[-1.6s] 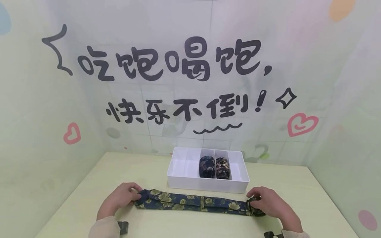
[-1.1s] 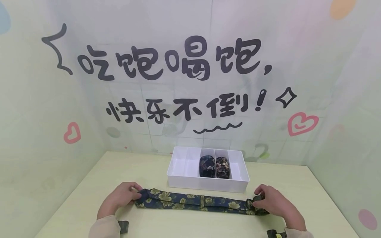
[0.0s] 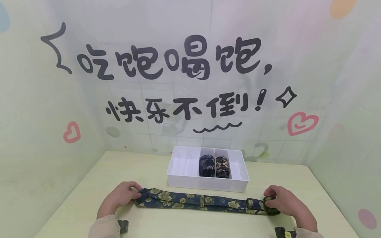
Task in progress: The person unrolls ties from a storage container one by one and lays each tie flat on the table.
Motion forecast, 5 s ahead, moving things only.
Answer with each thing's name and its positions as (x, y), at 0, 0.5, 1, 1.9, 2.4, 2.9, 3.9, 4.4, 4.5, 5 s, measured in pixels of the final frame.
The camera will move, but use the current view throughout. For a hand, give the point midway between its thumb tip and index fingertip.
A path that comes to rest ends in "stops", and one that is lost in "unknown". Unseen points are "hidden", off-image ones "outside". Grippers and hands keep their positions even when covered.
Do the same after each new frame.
navy tie with green flowers: (206, 202) (208, 203) (210, 203) (212, 203) (213, 203) (214, 203) (208, 198) (195, 199) (192, 198) (189, 199)
left hand: (136, 193) (136, 192) (136, 193) (136, 192) (136, 192) (136, 191) (126, 180) (111, 179) (109, 179) (106, 184)
right hand: (259, 198) (263, 199) (272, 200) (285, 203) (286, 203) (290, 202) (285, 193) (268, 188) (265, 189) (260, 196)

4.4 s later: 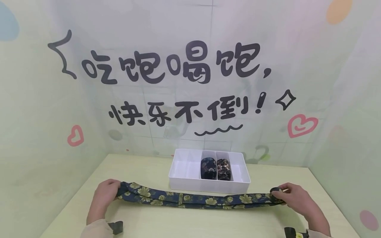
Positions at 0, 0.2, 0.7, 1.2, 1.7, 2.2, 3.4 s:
left hand: (114, 182) (111, 182) (108, 187) (110, 190) (112, 188) (115, 188) (119, 188)
right hand: (269, 190) (266, 190) (261, 198) (262, 199) (259, 199) (263, 199) (274, 204)

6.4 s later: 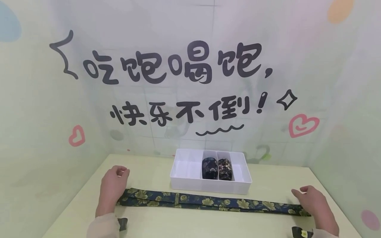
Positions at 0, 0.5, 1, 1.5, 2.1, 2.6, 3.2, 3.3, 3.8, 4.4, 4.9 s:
left hand: (122, 169) (138, 150) (163, 145) (189, 154) (198, 162) stops
right hand: (291, 190) (276, 169) (250, 160) (229, 160) (219, 163) (218, 168) (218, 169) (219, 169) (216, 167) (217, 166) (218, 163)

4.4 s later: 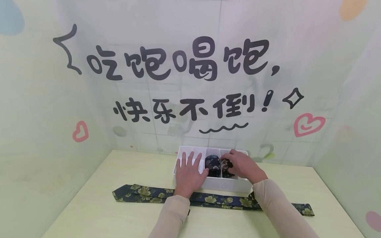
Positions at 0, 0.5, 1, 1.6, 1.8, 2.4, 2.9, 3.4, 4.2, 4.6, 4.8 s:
brown floral tie: (227, 167) (228, 165) (228, 161) (228, 177) (228, 183) (221, 207) (214, 217) (211, 223) stops
right hand: (220, 164) (221, 162) (222, 160) (224, 175) (225, 182) (219, 207) (212, 216) (210, 220) stops

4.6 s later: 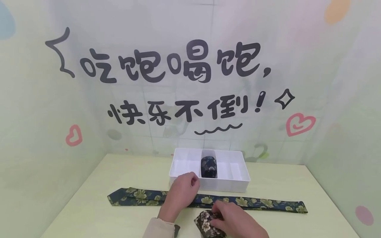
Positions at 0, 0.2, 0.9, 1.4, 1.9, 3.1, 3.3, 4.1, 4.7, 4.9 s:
brown floral tie: (209, 223) (209, 224) (212, 225) (212, 225) (212, 224) (216, 224) (216, 224) (221, 225) (224, 225) (224, 225)
left hand: (192, 182) (194, 195) (195, 218) stops
right hand: (205, 219) (205, 219) (208, 219) (201, 222) (207, 224) (212, 223) (214, 223) (225, 222) (229, 222) (230, 221)

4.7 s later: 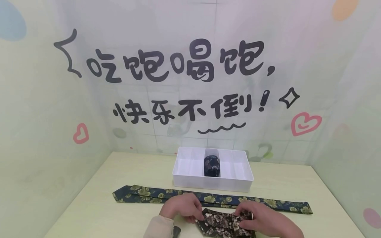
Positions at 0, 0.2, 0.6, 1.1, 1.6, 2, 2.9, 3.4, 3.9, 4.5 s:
brown floral tie: (226, 224) (227, 224) (228, 225) (229, 225) (230, 224) (232, 225) (238, 225) (242, 225) (245, 226) (249, 226)
right hand: (232, 221) (232, 220) (233, 220) (234, 221) (239, 218) (245, 220) (256, 219) (265, 219) (273, 219) (281, 221)

